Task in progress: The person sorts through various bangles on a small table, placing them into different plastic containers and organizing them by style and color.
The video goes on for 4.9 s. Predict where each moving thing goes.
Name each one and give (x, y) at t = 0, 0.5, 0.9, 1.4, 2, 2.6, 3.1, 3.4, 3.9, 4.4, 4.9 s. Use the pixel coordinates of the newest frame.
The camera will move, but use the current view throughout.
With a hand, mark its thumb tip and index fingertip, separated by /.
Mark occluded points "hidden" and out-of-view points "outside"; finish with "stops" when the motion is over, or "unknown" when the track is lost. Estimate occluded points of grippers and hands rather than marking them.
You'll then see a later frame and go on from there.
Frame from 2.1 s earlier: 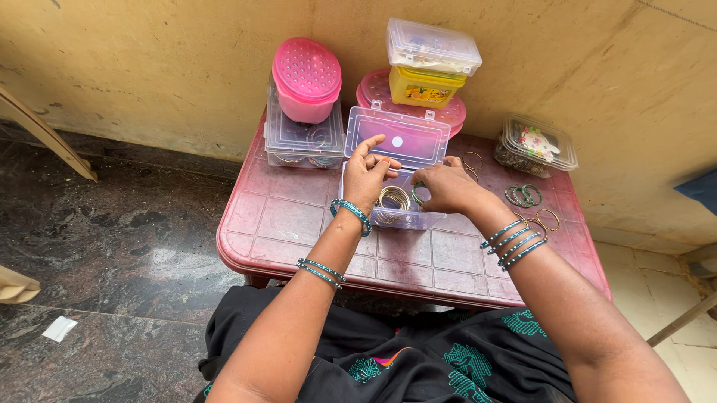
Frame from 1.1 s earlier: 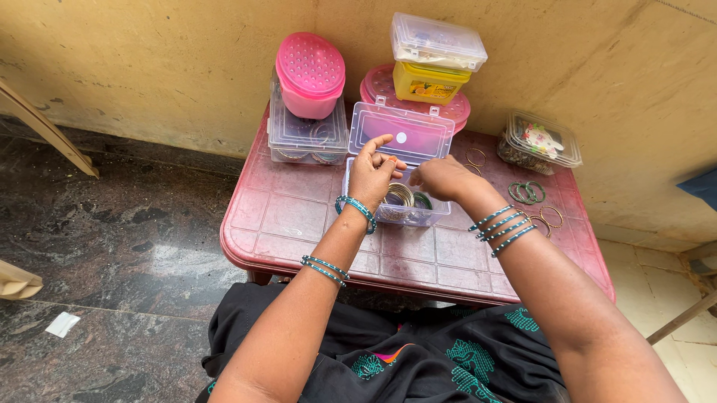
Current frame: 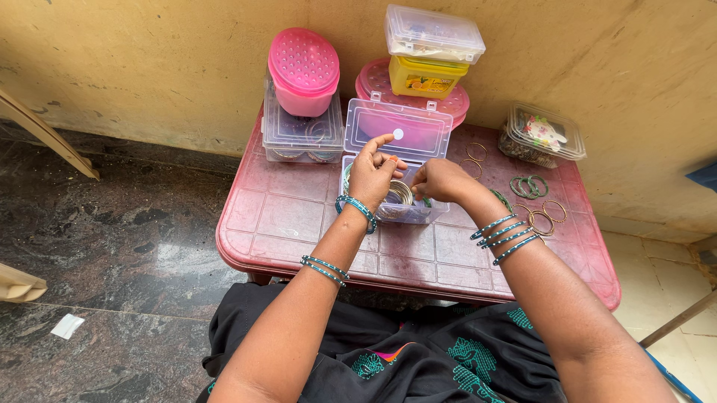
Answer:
left hand: (394, 159)/(393, 136) (395, 159)/(393, 136) (395, 160)/(395, 137) (405, 178)/(412, 164) (405, 194)/(415, 179) (384, 166)/(395, 158) (377, 160)/(385, 154) (380, 164)/(387, 157) (385, 168)/(397, 158) (408, 180)/(432, 168) (461, 248)/(484, 241)
right hand: (419, 190)/(417, 191) (419, 197)/(407, 183) (412, 205)/(400, 187) (411, 199)/(405, 184) (409, 194)/(406, 183) (407, 190)/(406, 188) (410, 191)/(406, 185) (404, 191)/(404, 187) (412, 187)/(407, 187) (465, 175)/(463, 169) (513, 200)/(512, 194)

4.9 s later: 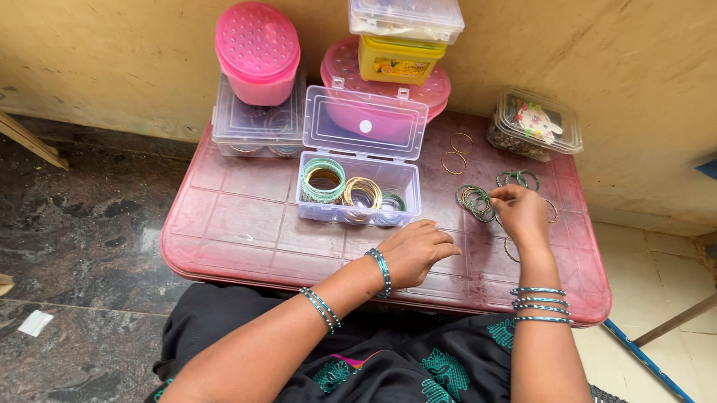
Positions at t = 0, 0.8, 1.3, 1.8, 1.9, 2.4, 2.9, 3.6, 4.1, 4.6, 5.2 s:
green bangles: (478, 203) (475, 201) (452, 174) (414, 191) (414, 191) (420, 195) (420, 193) (422, 194) (434, 194) (434, 192) (435, 186)
left hand: (433, 257)/(458, 251) (436, 248)/(456, 237) (430, 206)/(425, 169) (421, 197)/(415, 162) (422, 198)/(414, 163) (429, 211)/(423, 167) (429, 210)/(413, 157) (432, 211)/(415, 157) (443, 212)/(424, 159) (442, 209)/(423, 155) (437, 205)/(419, 149)
right hand: (498, 200)/(497, 194) (472, 215)/(477, 209) (461, 189)/(462, 187) (440, 203)/(437, 191) (465, 199)/(466, 190) (474, 217)/(477, 209) (443, 201)/(446, 197) (439, 214)/(438, 200) (473, 222)/(478, 217) (462, 202)/(465, 199) (433, 211)/(435, 205)

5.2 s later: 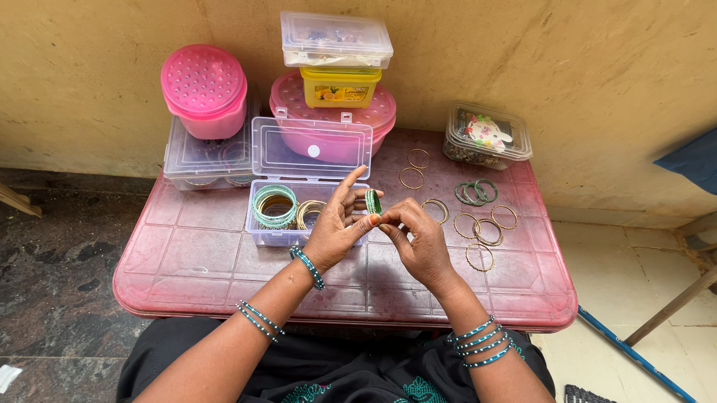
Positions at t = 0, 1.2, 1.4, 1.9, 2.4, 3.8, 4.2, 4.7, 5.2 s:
stack of gold bangles: (310, 214) (310, 214) (310, 214) (331, 219) (332, 218) hidden (307, 212) stops
green bangles: (373, 203) (358, 235) (358, 209) (343, 212) (341, 218) stops
dark green bangles: (476, 193) (476, 193) (476, 193) (476, 193) (476, 193) (476, 193) (476, 193) (479, 188) (461, 196)
left hand: (380, 221)/(362, 166) (369, 238)/(369, 182) (353, 237)/(348, 168) (323, 211)/(331, 204) (318, 216)/(328, 213) (316, 227)/(339, 210) (360, 260)/(375, 246) (466, 191)/(486, 184) (451, 198)/(461, 194)
right hand: (378, 227)/(379, 220) (371, 226)/(369, 224) (370, 217)/(369, 214) (349, 216)/(359, 210) (356, 223)/(360, 218) (509, 200)/(511, 190) (542, 192)/(550, 183) (533, 184)/(536, 176) (524, 190)/(523, 184)

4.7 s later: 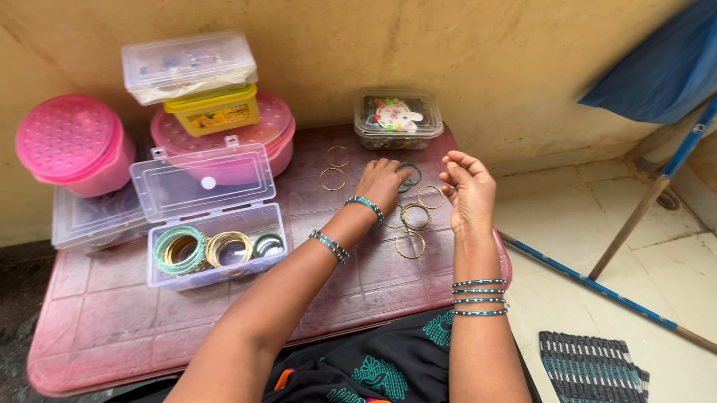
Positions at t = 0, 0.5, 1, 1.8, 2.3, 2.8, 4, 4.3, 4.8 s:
dark green bangles: (408, 176) (396, 185) (374, 198) (402, 168) (435, 164) (403, 171) (427, 165) (419, 167) (395, 172)
left hand: (396, 182)/(413, 171) (386, 189)/(396, 183) (369, 200)/(369, 200) (368, 193)/(368, 183) (370, 216)/(369, 209) (373, 189)/(370, 186) (368, 204)/(371, 198) (363, 208)/(369, 200) (369, 183)/(366, 181)
right hand: (452, 163)/(454, 155) (445, 171)/(444, 166) (429, 176)/(428, 170) (384, 185)/(399, 147) (423, 166)/(444, 152) (391, 187)/(407, 154) (409, 175)/(434, 151) (400, 179)/(425, 152) (379, 191)/(396, 156)

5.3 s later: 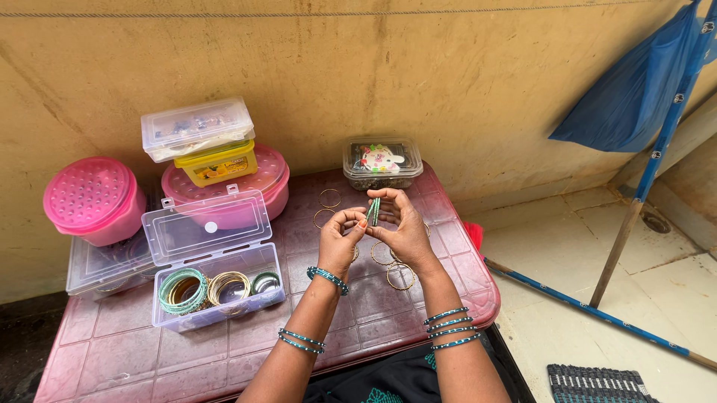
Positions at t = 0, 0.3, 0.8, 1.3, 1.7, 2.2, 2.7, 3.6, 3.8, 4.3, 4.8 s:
dark green bangles: (373, 212) (372, 212) (364, 219) (339, 240) (307, 261) (277, 284) (292, 270) (282, 278) (277, 274) (237, 257) (228, 262)
left hand: (366, 222)/(365, 220) (370, 223)/(368, 222) (359, 216)/(343, 204) (339, 242)/(311, 212) (314, 263)/(283, 224) (288, 293)/(260, 245) (295, 261)/(292, 246) (283, 269)/(279, 246) (277, 266)/(276, 248) (232, 252)/(230, 242) (220, 254)/(218, 245)
right hand: (362, 228)/(373, 195) (360, 231)/(370, 197) (350, 239)/(362, 202) (327, 267)/(337, 220) (298, 290)/(297, 244) (269, 321)/(260, 277) (276, 282)/(270, 262) (266, 294)/(269, 249) (261, 297)/(269, 247) outside outside

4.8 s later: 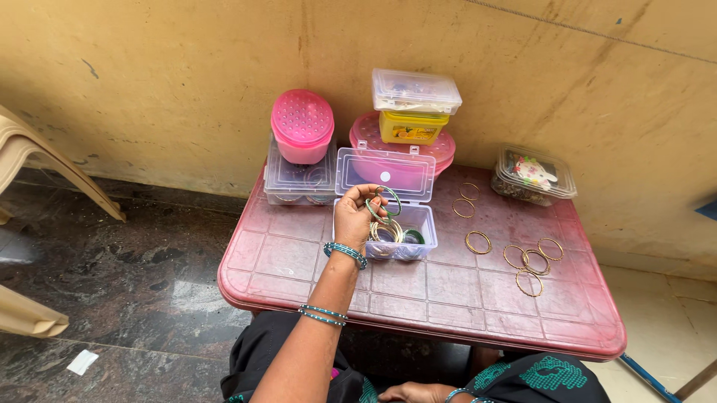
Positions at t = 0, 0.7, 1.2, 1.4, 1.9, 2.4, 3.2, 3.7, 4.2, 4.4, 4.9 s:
dark green bangles: (383, 205) (380, 199) (399, 217) (407, 225) (416, 226) (423, 220) (429, 219) (429, 213) (431, 217) stops
left hand: (380, 196)/(380, 189) (387, 189)/(386, 184) (404, 202)/(407, 196) (408, 214)/(413, 205) (408, 217)/(416, 197) (417, 214)/(422, 205) (418, 216)/(425, 198) (433, 219)/(429, 195) (434, 232)/(417, 179) (438, 238)/(424, 181) (437, 238)/(424, 183)
right hand: outside/(406, 402) (401, 379)/(383, 370) (442, 231)/(444, 222) (431, 232)/(432, 224) (418, 245)/(420, 234) (427, 236)/(428, 228) (428, 234)/(427, 232) (427, 235)/(429, 227) (431, 239)/(446, 198) (427, 244)/(438, 202) (425, 246)/(433, 205)

